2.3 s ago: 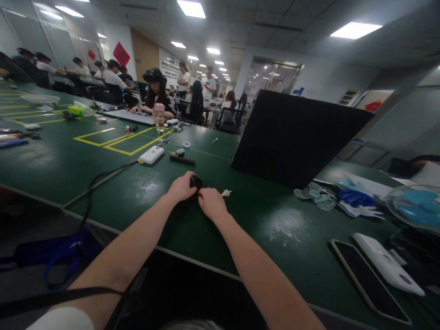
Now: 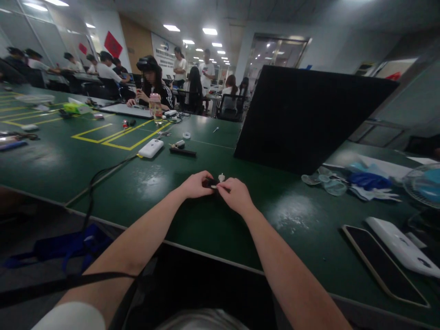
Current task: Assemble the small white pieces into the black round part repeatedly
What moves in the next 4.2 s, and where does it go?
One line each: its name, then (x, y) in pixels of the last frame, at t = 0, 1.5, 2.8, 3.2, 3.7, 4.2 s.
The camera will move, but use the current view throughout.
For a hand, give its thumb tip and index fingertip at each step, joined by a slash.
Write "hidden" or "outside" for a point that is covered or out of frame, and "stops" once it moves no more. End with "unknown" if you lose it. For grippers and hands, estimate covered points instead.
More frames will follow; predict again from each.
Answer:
black plastic housing: (209, 183) (214, 188) (213, 188) (214, 187) (198, 175) (208, 161)
small white gear disc: (214, 187) (216, 190) (216, 190) (216, 189) (209, 186) (203, 183)
white gear with shaft: (221, 178) (228, 190) (225, 193) (225, 190) (203, 178) (208, 173)
left hand: (213, 192)/(213, 181) (216, 196)/(215, 186) (217, 197)/(217, 186) (217, 195)/(215, 185) (193, 178)/(203, 172) (210, 162)/(204, 155)
right hand: (219, 186)/(216, 188) (226, 185)/(225, 187) (223, 190)/(223, 192) (235, 186)/(236, 193) (232, 191)/(234, 193) (234, 190)/(236, 194)

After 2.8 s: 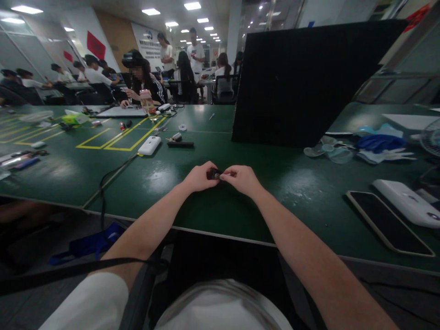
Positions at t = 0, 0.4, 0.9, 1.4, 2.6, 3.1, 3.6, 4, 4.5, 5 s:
black plastic housing: (213, 174) (214, 173) (197, 164) (205, 149) (207, 164) (212, 174) (200, 158) (212, 170) stops
small white gear disc: (217, 176) (217, 175) (210, 173) (203, 171) (219, 173) (216, 174) (200, 159) (214, 171) (216, 175) (216, 175)
white gear with shaft: (223, 176) (224, 174) (202, 166) (207, 161) hidden hidden hidden (232, 162) (222, 172) (222, 174)
left hand: (218, 181)/(216, 171) (218, 180)/(215, 171) (192, 167)/(201, 160) (207, 150)/(201, 144) (206, 170)/(205, 158) (217, 180)/(217, 169) (201, 163)/(196, 154) (214, 176)/(214, 165) (218, 179)/(216, 169) (218, 180)/(216, 169)
right hand: (221, 174)/(223, 176) (234, 169)/(237, 176) (232, 174)/(235, 176) (234, 173)/(236, 177) (219, 176)/(220, 177) (221, 175)/(219, 176) (222, 176)/(216, 172) (230, 165)/(228, 166) (223, 169)/(224, 175) (222, 172)/(222, 174)

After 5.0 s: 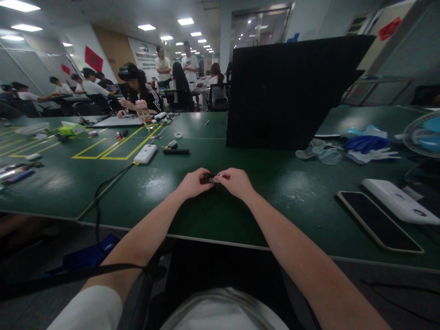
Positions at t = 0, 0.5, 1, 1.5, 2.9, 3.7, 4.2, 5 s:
black plastic housing: (207, 179) (207, 179) (184, 167) (194, 166) (211, 176) (198, 167) (204, 172) (207, 176)
small white gear disc: (211, 181) (211, 181) (188, 173) hidden (219, 171) (199, 168) (207, 173) (210, 177)
white gear with shaft: (217, 180) (217, 179) (190, 177) (190, 177) (190, 177) (200, 204) (218, 171) (216, 177)
left hand: (213, 186)/(211, 175) (211, 185)/(209, 175) (181, 172)/(187, 163) (197, 167)/(191, 161) (214, 181)/(211, 170) (201, 170)/(196, 164) (206, 179)/(205, 167) (212, 182)/(212, 171)
right hand: (216, 178)/(216, 180) (228, 178)/(229, 181) (226, 180)/(228, 180) (228, 178)/(229, 181) (220, 171)/(218, 169) (204, 205)/(195, 202) (220, 174)/(218, 171) (218, 176)/(217, 177)

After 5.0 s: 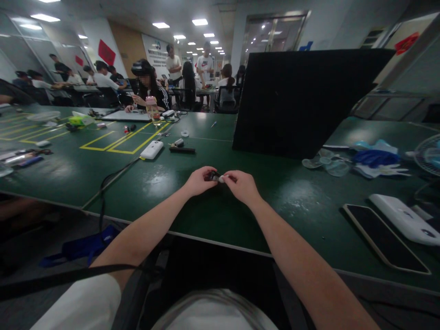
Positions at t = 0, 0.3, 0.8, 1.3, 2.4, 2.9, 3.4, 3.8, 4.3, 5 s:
white gear with shaft: (221, 179) (222, 181) (222, 183) (220, 181) hidden (235, 196) (232, 190) (229, 185) (225, 179) (220, 179)
left hand: (217, 183)/(217, 172) (218, 185)/(218, 174) (215, 186)/(217, 173) (201, 174)/(209, 166) (215, 186)/(216, 175) (212, 183)/(214, 172) (215, 183)/(213, 173) (216, 184)/(214, 174) (216, 185)/(215, 175) (214, 183)/(212, 174)
right hand: (224, 177)/(222, 179) (222, 178)/(225, 182) (240, 162)/(237, 180) (224, 174)/(225, 180) (219, 180)/(216, 182) (235, 185)/(227, 181) (237, 192)/(236, 190) (240, 183)/(237, 179) (229, 176)/(226, 174) (242, 163)/(238, 178)

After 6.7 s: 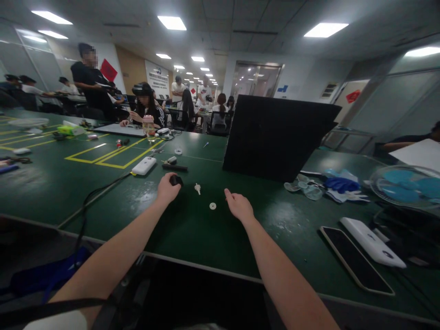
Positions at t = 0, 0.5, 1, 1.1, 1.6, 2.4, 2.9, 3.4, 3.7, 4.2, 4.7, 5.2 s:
black plastic housing: (176, 181) (212, 180) (207, 186) (205, 192) (206, 194) (210, 197) (211, 199) (211, 201) (209, 202) (210, 202) (212, 204) (217, 199)
small white gear disc: (212, 205) (220, 199) (228, 193) (223, 192) (212, 193) (212, 199) hidden hidden hidden hidden hidden (215, 200)
white gear with shaft: (198, 188) (198, 188) (224, 201) (223, 202) (223, 199) hidden hidden hidden hidden hidden hidden hidden
left hand: (179, 183)/(176, 174) (216, 179)/(211, 176) (211, 192)/(209, 182) (209, 196)/(208, 185) (212, 201)/(210, 191) (212, 204)/(212, 193) (212, 207)/(215, 195) (213, 210)/(217, 196) (212, 210)/(217, 198) (202, 214)/(215, 194) (203, 208)/(212, 190) (193, 185)/(193, 166)
right hand: (226, 190)/(226, 202) (210, 208)/(218, 202) (225, 197)/(226, 194) (222, 195)/(223, 192) (213, 195)/(211, 195) (215, 198)/(214, 197) (218, 203)/(211, 201) (218, 207)/(218, 208) (216, 206)/(216, 206) (219, 206)/(215, 209) (217, 211)/(216, 200) (218, 207)/(217, 193)

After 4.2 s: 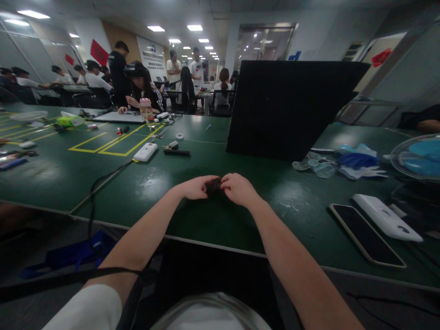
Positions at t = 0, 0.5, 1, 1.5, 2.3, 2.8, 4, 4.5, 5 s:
black plastic housing: (214, 185) (217, 187) (222, 182) (218, 182) (212, 180) (215, 184) (212, 182) (182, 174) (168, 164)
small white gear disc: hidden hidden (220, 183) (219, 183) (212, 180) (217, 185) (215, 184) (193, 188) (171, 193)
white gear with shaft: hidden hidden hidden hidden (230, 184) (228, 174) (222, 182) (185, 177) (189, 178)
left hand: (207, 197)/(219, 177) (207, 192)/(216, 173) (196, 170)/(195, 150) (216, 193)/(218, 176) (209, 185)/(210, 174) (215, 190)/(215, 178) (214, 189)/(214, 178) (178, 176)/(185, 168) (171, 171)/(166, 160)
right hand: (224, 189)/(220, 192) (222, 194)/(220, 183) (223, 190)/(221, 175) (223, 189)/(220, 177) (231, 187)/(228, 180) (226, 175)/(226, 175) (236, 185)/(240, 191) stops

